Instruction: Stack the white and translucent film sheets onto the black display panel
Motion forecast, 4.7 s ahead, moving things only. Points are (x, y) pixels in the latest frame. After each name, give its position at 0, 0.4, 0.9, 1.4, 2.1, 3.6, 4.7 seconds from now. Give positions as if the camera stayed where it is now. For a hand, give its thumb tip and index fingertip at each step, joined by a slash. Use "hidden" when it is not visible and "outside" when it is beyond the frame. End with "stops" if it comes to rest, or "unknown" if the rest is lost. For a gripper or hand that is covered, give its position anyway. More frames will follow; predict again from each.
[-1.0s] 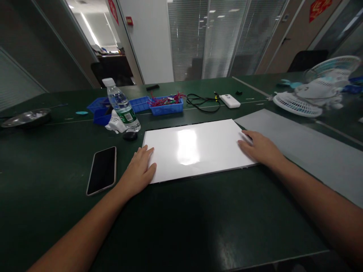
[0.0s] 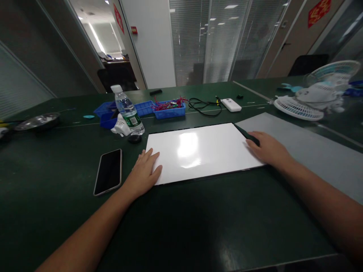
translucent film sheet: (309, 149) (306, 146) (313, 149) (226, 147) (213, 148) (203, 150) (199, 151)
right hand: (247, 140)/(248, 134) (259, 139)/(265, 132) (271, 133)/(272, 130) (222, 173)/(213, 166) (265, 138)/(272, 134) (243, 146)/(243, 136) (245, 145)/(245, 139)

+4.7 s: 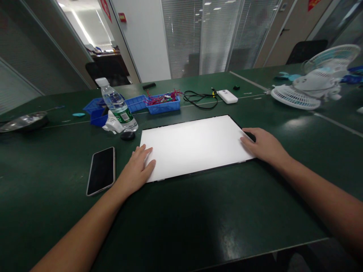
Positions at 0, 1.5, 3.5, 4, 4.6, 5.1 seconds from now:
black display panel: hidden (213, 164) (262, 201) (282, 178) (269, 163) (274, 169)
translucent film sheet: (193, 145) (204, 139) (273, 167) (286, 151) (286, 137) (282, 129)
left hand: (155, 160)/(151, 150) (154, 161)/(152, 150) (214, 183)/(214, 184) (239, 154)/(235, 155) (245, 147)/(248, 143) (248, 151)/(251, 148)
right hand: (241, 137)/(241, 131) (261, 130)/(261, 118) unknown

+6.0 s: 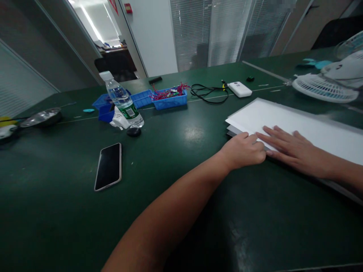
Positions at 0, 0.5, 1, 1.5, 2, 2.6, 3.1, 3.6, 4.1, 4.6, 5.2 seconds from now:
black display panel: (295, 174) (297, 173) (296, 172) (285, 175) (273, 189) (242, 178) (216, 142) (213, 136) (213, 136) (213, 136) hidden
translucent film sheet: (301, 128) (304, 127) (311, 122) (315, 127) (313, 123) (317, 116) (326, 117) (336, 119) (250, 133) (215, 139) (202, 141)
left hand: (262, 149)/(254, 152) (260, 148)/(254, 151) (259, 153)/(254, 155) (241, 178)/(236, 177) (197, 203)/(201, 199) (167, 198)/(174, 195) (174, 176)/(180, 175) (186, 164)/(186, 146) (157, 148)/(159, 145) (161, 152)/(155, 140) (154, 153)/(156, 143)
right hand: (268, 150)/(255, 135) (265, 145)/(254, 133) (266, 141)/(257, 128) (264, 140)/(257, 127) (268, 137)/(260, 126) (288, 133)/(279, 122) unknown

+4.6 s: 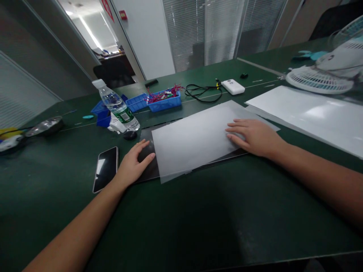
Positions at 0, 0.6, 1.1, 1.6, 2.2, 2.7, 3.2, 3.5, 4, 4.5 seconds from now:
glossy white film sheet: (315, 116) (315, 116) (315, 116) (314, 114) (318, 120) (316, 120) (315, 119) (316, 120) (316, 118) (282, 127)
translucent film sheet: (205, 138) (192, 140) stops
left hand: (154, 153)/(150, 142) (149, 155)/(151, 145) (145, 155)/(150, 144) (147, 154)/(150, 144) stops
right hand: (228, 137)/(223, 134) (226, 142)/(218, 139) (242, 121)/(239, 120) (263, 114)/(277, 110) (264, 116)/(272, 111) (256, 116)/(270, 112) (255, 118)/(266, 116) (254, 118)/(264, 115) (262, 113)/(268, 107) (234, 131)/(231, 115)

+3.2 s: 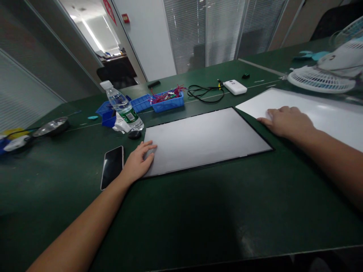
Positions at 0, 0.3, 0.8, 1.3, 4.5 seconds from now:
glossy white film sheet: (318, 118) (319, 118) (318, 116) (284, 122) (200, 143)
left hand: (154, 154)/(157, 146) (154, 154)/(157, 146) (153, 154)/(157, 147) (154, 154)/(157, 147) (155, 153)/(146, 145)
right hand: (257, 117)/(269, 115) (257, 118)/(267, 114) (265, 112)/(271, 107) (238, 129)/(235, 114) unknown

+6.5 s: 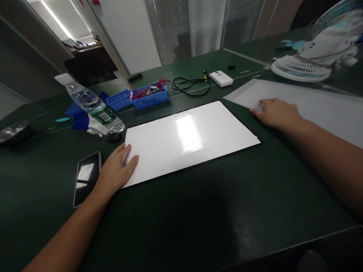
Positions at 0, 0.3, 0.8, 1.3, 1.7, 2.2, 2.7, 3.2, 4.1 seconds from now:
translucent film sheet: (309, 112) (315, 112) (228, 119) (206, 132) (201, 137) (187, 141) (185, 140) (184, 139) (184, 137)
left hand: (136, 157)/(132, 146) (136, 156)/(132, 146) (136, 157)/(132, 146) (136, 156)/(131, 147) (136, 157)/(132, 147) (139, 158)/(131, 146) (135, 156)/(133, 147) (129, 154)/(130, 147) (131, 154)/(131, 148)
right hand: (250, 108)/(259, 104) (265, 98)/(265, 101) (214, 144)/(216, 147) (213, 150)/(205, 144) (220, 131)/(217, 130) (208, 148)/(206, 144) (213, 164)/(199, 151) (213, 161)/(201, 151) (212, 158)/(200, 151)

